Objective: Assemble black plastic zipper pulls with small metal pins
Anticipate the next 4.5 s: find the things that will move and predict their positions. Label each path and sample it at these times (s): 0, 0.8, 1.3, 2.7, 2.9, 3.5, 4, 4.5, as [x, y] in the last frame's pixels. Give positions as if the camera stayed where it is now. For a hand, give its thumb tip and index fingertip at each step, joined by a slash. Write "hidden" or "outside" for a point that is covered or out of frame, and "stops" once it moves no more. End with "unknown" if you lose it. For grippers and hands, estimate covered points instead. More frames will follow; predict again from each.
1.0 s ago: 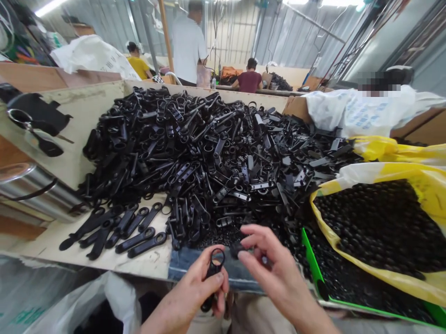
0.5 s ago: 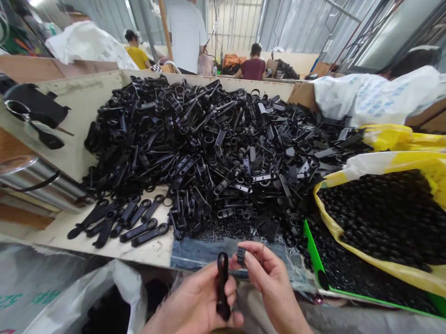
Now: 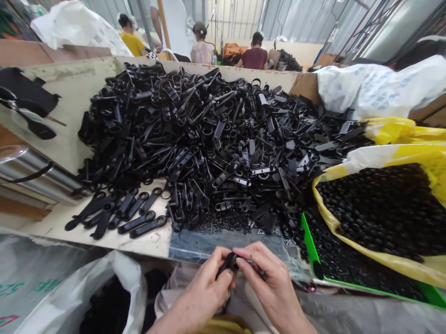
black plastic pull with ring end: [226, 266] [230, 275] [235, 286] [210, 271] [208, 270] [208, 280] [207, 232] [194, 242]
thin metal pin tool: hidden hidden hidden [232, 244] [230, 248] hidden hidden [219, 224]
left hand: [238, 269]/[238, 264] [242, 278]/[246, 278] [241, 290]/[242, 271] [226, 276]/[225, 259] [223, 274]/[225, 263] [222, 278]/[226, 276] [205, 234]/[206, 228] [204, 237]/[202, 246]
right hand: [241, 260]/[231, 252] [249, 278]/[235, 265] [248, 293]/[237, 274] [220, 255]/[209, 252] [218, 259]/[209, 252] [218, 270]/[211, 258] [240, 235]/[234, 240] [224, 229]/[221, 235]

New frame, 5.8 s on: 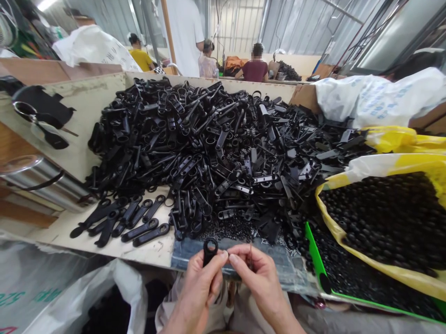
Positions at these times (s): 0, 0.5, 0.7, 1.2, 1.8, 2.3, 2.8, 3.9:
black plastic pull with ring end: [210, 253] [227, 262] [229, 269] [227, 264] stops
thin metal pin tool: [250, 252] [262, 259] [266, 257] hidden hidden [239, 261] [229, 270] [230, 272]
left hand: [230, 248]/[223, 260] [241, 258]/[238, 268] [242, 279]/[242, 268] [238, 275]/[241, 263] [231, 266]/[235, 270] [228, 265]/[232, 263] [224, 268]/[226, 256] [229, 264]/[232, 266]
right hand: [231, 254]/[228, 258] [243, 262]/[241, 263] [244, 262]/[243, 262] [236, 267]/[231, 265] [234, 270]/[228, 274] [243, 278]/[233, 259] [242, 279]/[227, 270] [238, 280]/[230, 290]

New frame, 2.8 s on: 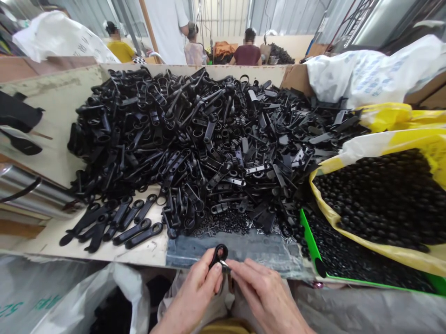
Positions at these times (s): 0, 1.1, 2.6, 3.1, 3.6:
black plastic pull with ring end: [217, 259] [218, 258] hidden [208, 255] [217, 244]
thin metal pin tool: [224, 264] [226, 266] [288, 200] [270, 221] [246, 250]
flat black plastic tab: hidden hidden hidden [307, 208] [225, 256]
left hand: [219, 262]/[222, 250] [224, 259]/[228, 260] unknown
right hand: [237, 272]/[222, 265] [234, 273]/[225, 284] [288, 212]/[287, 207] [300, 215]/[291, 209] [232, 261]/[231, 244]

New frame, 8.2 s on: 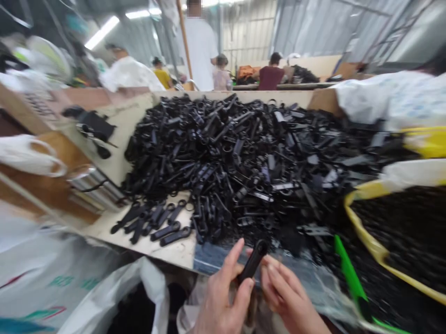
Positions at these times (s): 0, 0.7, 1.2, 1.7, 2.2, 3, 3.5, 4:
black plastic pull with ring end: hidden hidden [212, 231] [222, 249] [233, 269] [244, 293] [249, 282] [252, 304]
thin metal pin tool: hidden hidden hidden [271, 203] [282, 182] hidden hidden outside
left hand: [240, 275]/[236, 240] [164, 228]/[167, 216] [182, 213]/[186, 210] unknown
right hand: [266, 263]/[249, 258] [198, 245]/[191, 243] [229, 226]/[222, 226] [270, 212]/[269, 215] [289, 185]/[291, 189] [262, 281]/[256, 266] [262, 288]/[255, 271] [270, 314]/[253, 294]

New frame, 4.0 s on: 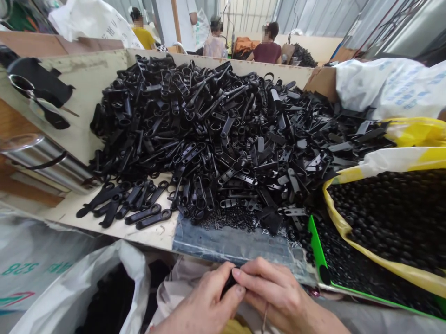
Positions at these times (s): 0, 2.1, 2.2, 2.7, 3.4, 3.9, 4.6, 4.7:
black plastic pull with ring end: [229, 281] [244, 277] [249, 281] [237, 262] [222, 265] [221, 276] [201, 254] [196, 240]
thin metal pin tool: [266, 315] hidden hidden [259, 255] [248, 251] [254, 251] [263, 250] [265, 250]
left hand: [243, 282]/[243, 289] [252, 281]/[255, 275] [258, 286]/[262, 275] [230, 267]/[241, 251] [236, 268]/[218, 249] [233, 288]/[239, 269] [211, 259]/[209, 252] [202, 240]/[199, 248]

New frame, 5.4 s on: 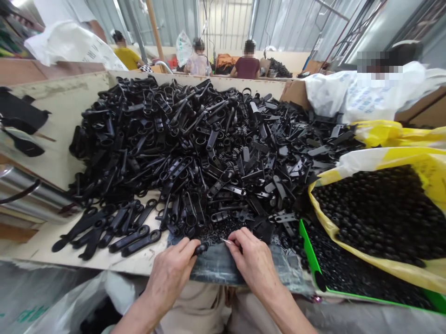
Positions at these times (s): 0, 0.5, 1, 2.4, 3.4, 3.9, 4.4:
black plastic pull with ring end: [200, 249] [201, 254] [200, 251] [194, 252] [212, 256] [211, 261] [215, 257]
thin metal pin tool: [227, 241] [218, 238] hidden hidden [256, 253] [252, 260] [256, 267]
left hand: [190, 250]/[200, 245] [195, 255]/[198, 257] [195, 256]/[198, 251] [195, 253]/[194, 250] [230, 252]/[228, 265] [231, 256]/[228, 268] [233, 255]/[229, 266]
right hand: [229, 239]/[229, 244] [225, 239]/[220, 235] [242, 238]/[234, 241] [296, 325]/[283, 304] [237, 251]/[230, 257] [233, 256]/[227, 264] [235, 266]/[230, 263]

